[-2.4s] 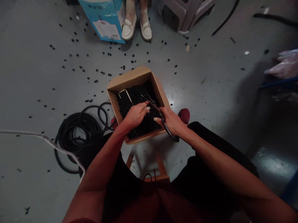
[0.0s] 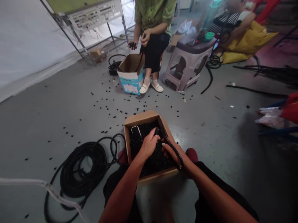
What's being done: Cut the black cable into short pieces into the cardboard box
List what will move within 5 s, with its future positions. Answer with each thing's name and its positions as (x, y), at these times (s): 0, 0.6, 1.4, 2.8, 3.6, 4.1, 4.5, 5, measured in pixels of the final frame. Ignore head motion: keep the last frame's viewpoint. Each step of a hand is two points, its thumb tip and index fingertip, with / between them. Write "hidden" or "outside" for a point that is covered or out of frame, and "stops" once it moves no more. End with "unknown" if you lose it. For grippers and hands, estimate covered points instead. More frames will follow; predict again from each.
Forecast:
black scissors: (168, 143) (164, 140) (169, 142) (168, 147) (163, 155) (166, 157) (168, 153) (175, 150)
long coiled black cable: (84, 170) (75, 173) (87, 171) (106, 166) stops
left hand: (156, 136)/(160, 130) (155, 134)/(158, 137) (151, 133)/(154, 130) (157, 138)/(158, 140) (154, 147)/(152, 151) unknown
right hand: (163, 144)/(162, 143) (159, 141)/(159, 144) (162, 143)/(161, 136) (162, 149)/(163, 143) (162, 159)/(161, 157) (166, 162)/(164, 160) (166, 157)/(165, 155) (167, 152)/(168, 145)

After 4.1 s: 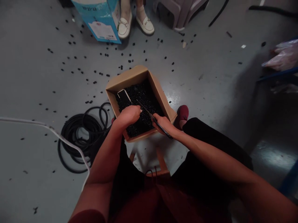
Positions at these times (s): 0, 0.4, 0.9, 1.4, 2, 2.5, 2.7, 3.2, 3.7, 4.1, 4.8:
black scissors: (154, 119) (155, 114) (163, 110) (160, 108) (159, 108) (155, 112) (154, 114) (154, 117) (162, 106) (162, 105) (159, 105)
long coiled black cable: (79, 138) (78, 138) (71, 141) (75, 138) (76, 138) (77, 137) (77, 138) (79, 138) (75, 138) (72, 140) (75, 138)
right hand: (154, 123)/(152, 121) (154, 119)/(153, 117) (153, 114)/(155, 105) (153, 116)/(155, 105) (154, 115)/(155, 107) (155, 116)/(153, 114) (154, 118)/(153, 116) (155, 121)/(154, 119) (156, 109)/(155, 104) (155, 109)/(156, 102) (152, 113)/(155, 102)

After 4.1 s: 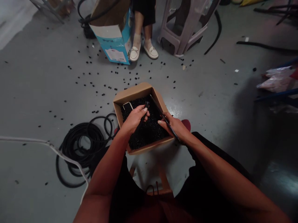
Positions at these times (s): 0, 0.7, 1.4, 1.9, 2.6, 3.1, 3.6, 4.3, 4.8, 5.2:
black scissors: (165, 119) (163, 118) (160, 123) (156, 131) (158, 135) (162, 121) (160, 121) (160, 124) (158, 128) (157, 133)
long coiled black cable: (85, 146) (87, 145) (87, 145) (87, 146) (88, 145) (85, 145) (85, 145) (88, 144) stops
left hand: (148, 109)/(151, 107) (151, 113)/(153, 114) (147, 116)/(147, 122) (145, 123)/(144, 127) (145, 126)/(144, 129) (145, 116)/(148, 109) (144, 114)/(148, 114) (147, 117)/(150, 120) (147, 120)/(147, 126) (147, 125)/(145, 129)
right hand: (159, 122)/(160, 116) (156, 126)/(159, 116) (158, 126)/(158, 125) (154, 135)/(153, 133) (156, 137)/(156, 136) (156, 122)/(156, 121) (154, 128)/(155, 118) (154, 127)/(156, 122) (156, 132)/(155, 130) (155, 135)/(155, 135)

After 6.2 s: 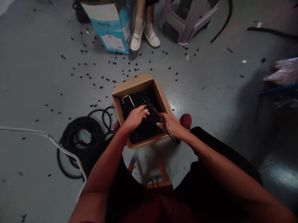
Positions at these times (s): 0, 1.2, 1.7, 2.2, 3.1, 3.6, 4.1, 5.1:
black scissors: (162, 119) (160, 123) (159, 126) (159, 127) (163, 121) (162, 121) (161, 121) (164, 120)
left hand: (147, 110)/(150, 110) (148, 115)/(148, 120) (147, 120)/(146, 124) (148, 121)/(148, 124) (148, 112)/(151, 114) (149, 114)/(151, 118) (149, 117)/(148, 121) (147, 114)/(148, 117)
right hand: (158, 123)/(158, 117) (159, 126)/(158, 124) (159, 129)/(158, 128) (159, 129)/(159, 128) (155, 127)/(159, 120) (156, 126)/(159, 121) (160, 125)/(160, 123) (158, 122)/(159, 118)

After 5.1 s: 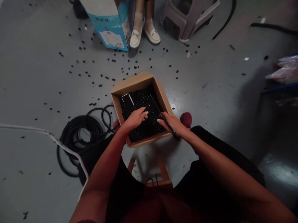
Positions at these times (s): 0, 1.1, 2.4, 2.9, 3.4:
black scissors: (164, 119) (160, 121) (168, 146) (169, 198) outside
long coiled black cable: (83, 138) (84, 139) (59, 167) outside outside
left hand: (147, 113)/(148, 116) (148, 116)/(149, 117) (136, 115)/(138, 113) (103, 205)/(114, 169) outside/(159, 207)
right hand: (158, 121)/(159, 117) (158, 124)/(158, 122) (161, 146)/(164, 147) (161, 199)/(163, 192) outside

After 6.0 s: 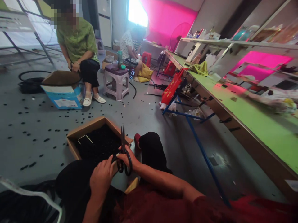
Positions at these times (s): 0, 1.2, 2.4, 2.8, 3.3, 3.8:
black scissors: (123, 152) (128, 164) (124, 163) (125, 164) (128, 166) (128, 167)
long coiled black cable: (33, 199) outside outside outside outside outside
left hand: (113, 163)/(112, 156) (114, 156)/(115, 153) (113, 158)/(115, 156) (112, 159)/(113, 158) (112, 160)/(112, 156) (113, 162)/(115, 160)
right hand: (117, 155)/(120, 149) (123, 169)/(124, 163) (121, 165)/(122, 164) (122, 166)/(123, 165) (125, 167)/(127, 170) (124, 167)/(127, 170)

